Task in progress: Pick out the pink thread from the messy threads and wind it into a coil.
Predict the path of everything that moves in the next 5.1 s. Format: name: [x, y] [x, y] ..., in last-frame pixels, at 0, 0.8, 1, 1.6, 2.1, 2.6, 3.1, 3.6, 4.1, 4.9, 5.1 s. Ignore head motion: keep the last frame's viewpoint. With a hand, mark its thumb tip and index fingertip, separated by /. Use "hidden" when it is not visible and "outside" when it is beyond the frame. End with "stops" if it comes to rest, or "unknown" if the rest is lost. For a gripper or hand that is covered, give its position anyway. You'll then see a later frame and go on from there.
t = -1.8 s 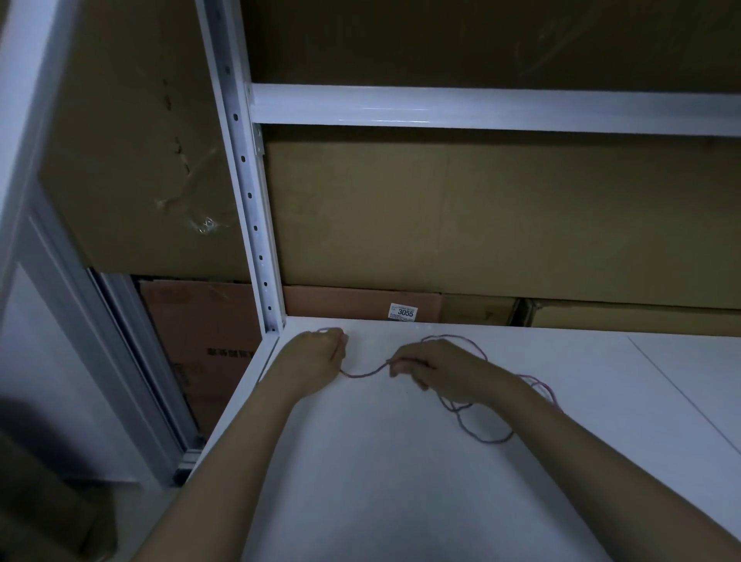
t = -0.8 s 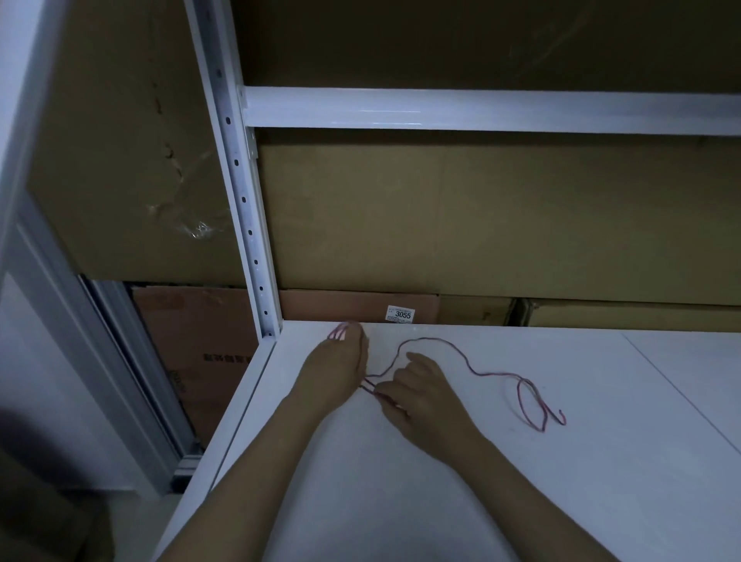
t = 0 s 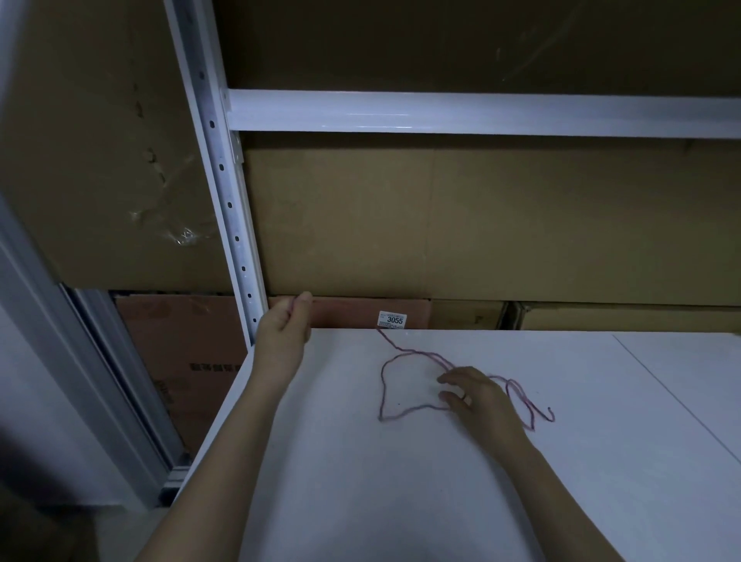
pink thread: [415, 362] [423, 372] [388, 365] [379, 369] [389, 344] [383, 321] [385, 311] [352, 292] [357, 339] [348, 334] [341, 345]
left hand: [306, 294]/[302, 327] [360, 302]/[335, 345] [345, 291]/[350, 324] [357, 339]/[343, 354] [367, 324]/[370, 350] [374, 314]/[363, 334] [365, 278]/[354, 306] [341, 249]/[358, 268] [352, 314]/[343, 328] [327, 282]/[339, 297] [339, 295]/[347, 315]
right hand: [445, 393]/[439, 379] [422, 319]/[406, 327] [389, 342]/[375, 342] [388, 367]/[372, 355] [433, 370]/[413, 351] [373, 339]/[368, 317] [432, 283]/[434, 285] [365, 318]/[358, 316] [387, 351]/[384, 360] [355, 366]/[361, 372] [346, 386]/[351, 383]

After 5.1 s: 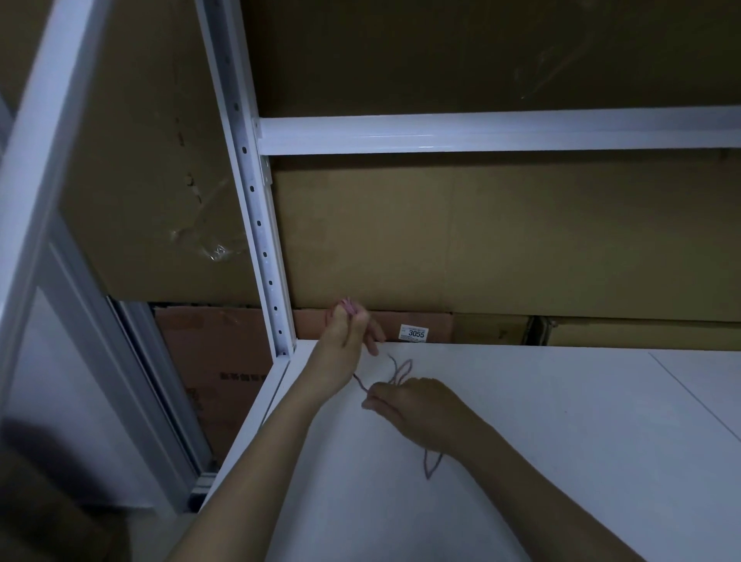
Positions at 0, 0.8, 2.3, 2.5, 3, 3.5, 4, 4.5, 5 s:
pink thread: [361, 359] [390, 374] [405, 378] [387, 369] [363, 367] [390, 383] [370, 369] [344, 345] [337, 330]
left hand: [360, 310]/[368, 330] [386, 325]/[368, 380] [409, 375]/[383, 406] [382, 341]/[358, 375] [362, 326]/[381, 350] [418, 389]/[388, 401] [394, 366]/[362, 384] [372, 343]/[343, 366] [356, 324]/[336, 353]
right hand: [366, 400]/[372, 396] [407, 334]/[404, 337] [418, 372]/[421, 369] [408, 377]/[410, 384] [397, 430]/[387, 424] [418, 401]/[411, 393] [397, 397]/[406, 398] [446, 378]/[435, 379] [446, 355]/[433, 362]

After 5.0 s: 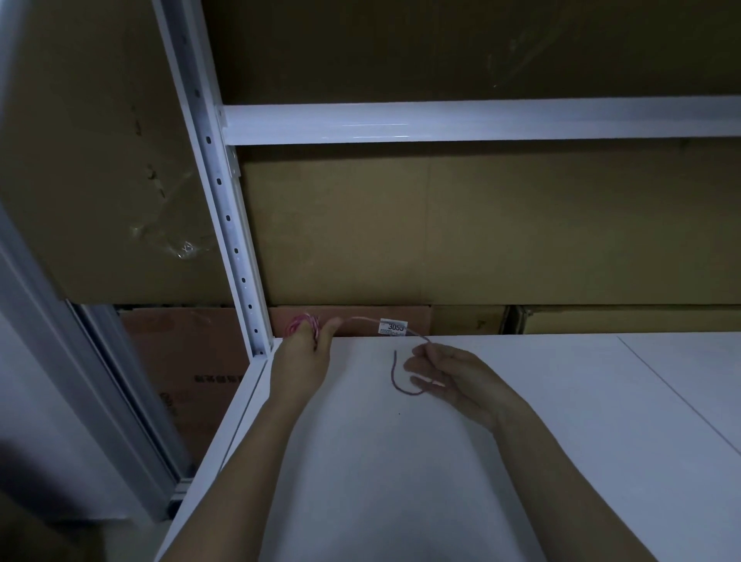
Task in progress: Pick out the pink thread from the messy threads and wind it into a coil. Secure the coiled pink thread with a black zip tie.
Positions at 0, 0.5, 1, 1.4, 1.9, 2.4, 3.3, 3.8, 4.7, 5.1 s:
pink thread: [313, 327] [333, 348] [323, 333] [340, 328] [384, 374] [393, 363] [488, 417] outside outside outside
left hand: [333, 320]/[313, 350] [324, 320]/[312, 362] [321, 311]/[338, 332] [359, 326]/[365, 347] [388, 343]/[382, 391] [383, 335]/[362, 373] [471, 371]/[501, 402] outside outside outside
right hand: [425, 348]/[411, 355] [440, 336]/[431, 337] [410, 372]/[403, 365] [376, 397]/[362, 388] [394, 346]/[402, 350] [397, 331]/[369, 351] [485, 372]/[465, 392] outside outside outside

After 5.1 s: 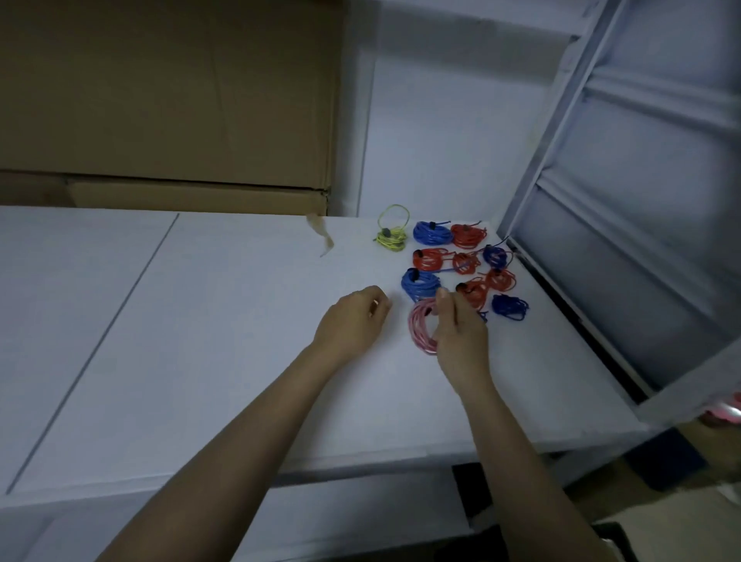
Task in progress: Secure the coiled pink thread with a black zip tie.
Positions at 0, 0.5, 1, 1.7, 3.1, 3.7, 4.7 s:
pink thread: [426, 327] [466, 287] [451, 290] [436, 289] [444, 273] stops
black tie strap: [407, 319] [427, 308] [440, 264] [414, 251] [454, 237] [447, 235] [457, 235]
left hand: [388, 297]/[385, 310] [427, 299]/[416, 302] [430, 271]/[430, 273] [391, 250]/[402, 249] [436, 248]/[451, 235] [432, 242]/[442, 232] [439, 253]/[446, 245]
right hand: [444, 291]/[432, 317] [470, 255]/[463, 273] [444, 262]/[438, 265] [425, 258]/[416, 268] [454, 236]/[433, 228] [446, 250]/[441, 244] [444, 238]/[450, 235]

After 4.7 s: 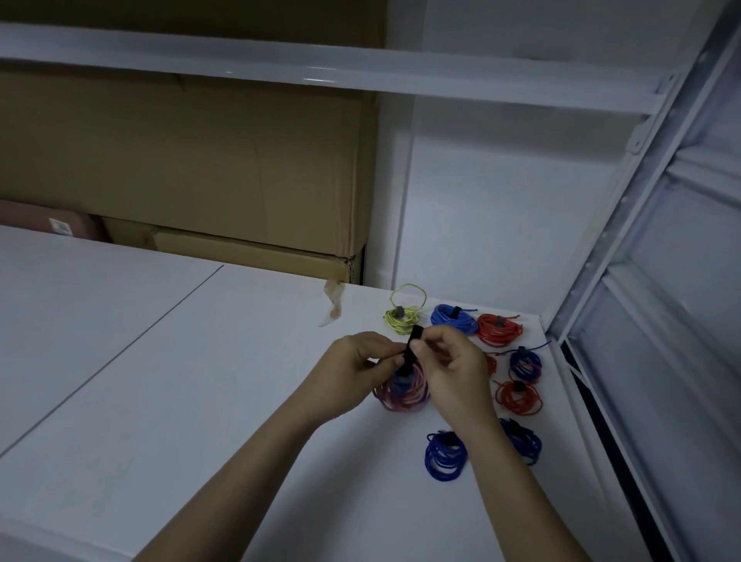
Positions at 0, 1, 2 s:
pink thread: [401, 388] [399, 366] [380, 340]
black tie strap: [412, 345] [406, 349] [373, 323]
left hand: [399, 359]/[414, 351] [405, 351]/[404, 338] [376, 326]/[377, 325]
right hand: [414, 341]/[414, 342] [412, 351]/[400, 338] [432, 347]/[429, 331]

